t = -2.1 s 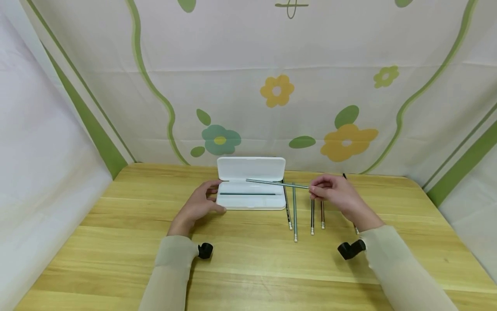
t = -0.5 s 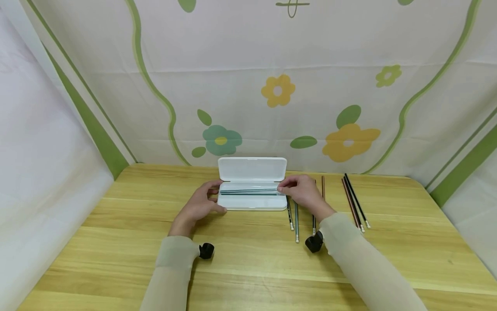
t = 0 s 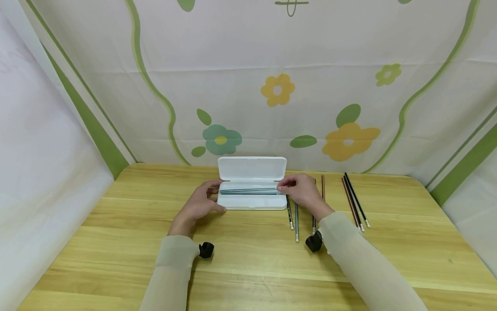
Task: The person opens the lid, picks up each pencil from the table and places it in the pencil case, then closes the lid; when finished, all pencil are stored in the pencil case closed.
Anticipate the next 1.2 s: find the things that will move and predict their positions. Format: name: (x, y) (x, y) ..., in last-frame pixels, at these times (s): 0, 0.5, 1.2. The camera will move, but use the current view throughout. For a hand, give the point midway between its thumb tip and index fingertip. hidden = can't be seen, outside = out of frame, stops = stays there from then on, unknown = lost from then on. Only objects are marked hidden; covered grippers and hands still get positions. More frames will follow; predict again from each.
right hand: (279, 189) (279, 191) (305, 185)

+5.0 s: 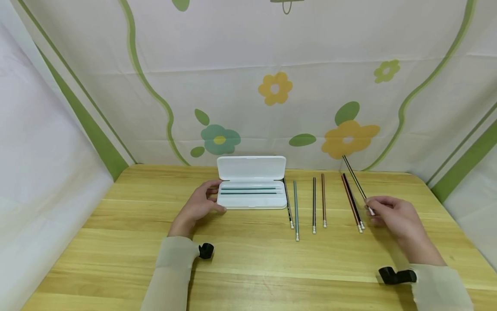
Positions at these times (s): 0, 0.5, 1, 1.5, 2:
black striped pencil: (359, 185) (345, 173) (325, 172) (303, 171) (280, 175)
right hand: (369, 202) (360, 195) (349, 191) (330, 185) (305, 185)

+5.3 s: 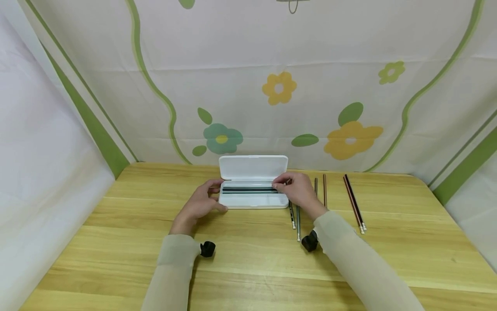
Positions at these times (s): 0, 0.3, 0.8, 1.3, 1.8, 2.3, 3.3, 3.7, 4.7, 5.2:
black striped pencil: (356, 202) (356, 202) (356, 202) (356, 202) (356, 202) (356, 202) (363, 206) (365, 200) (330, 194) (295, 187)
right hand: (274, 186) (284, 177) (307, 173) (337, 194) (357, 208) (363, 215) (364, 218) (368, 213) (342, 198) (314, 187)

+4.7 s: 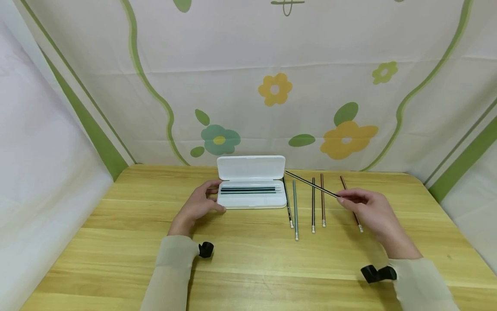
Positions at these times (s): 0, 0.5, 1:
black striped pencil: (317, 187) (287, 182) (265, 179)
right hand: (338, 196) (311, 186) (288, 182)

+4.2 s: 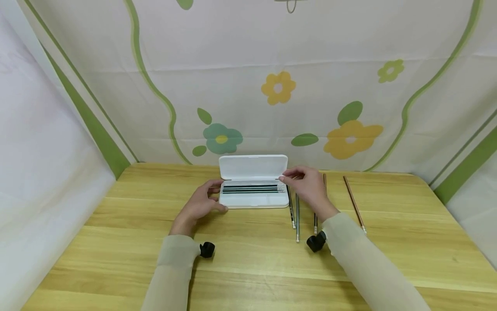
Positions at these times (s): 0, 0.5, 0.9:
right hand: (283, 178) (298, 176) (314, 184)

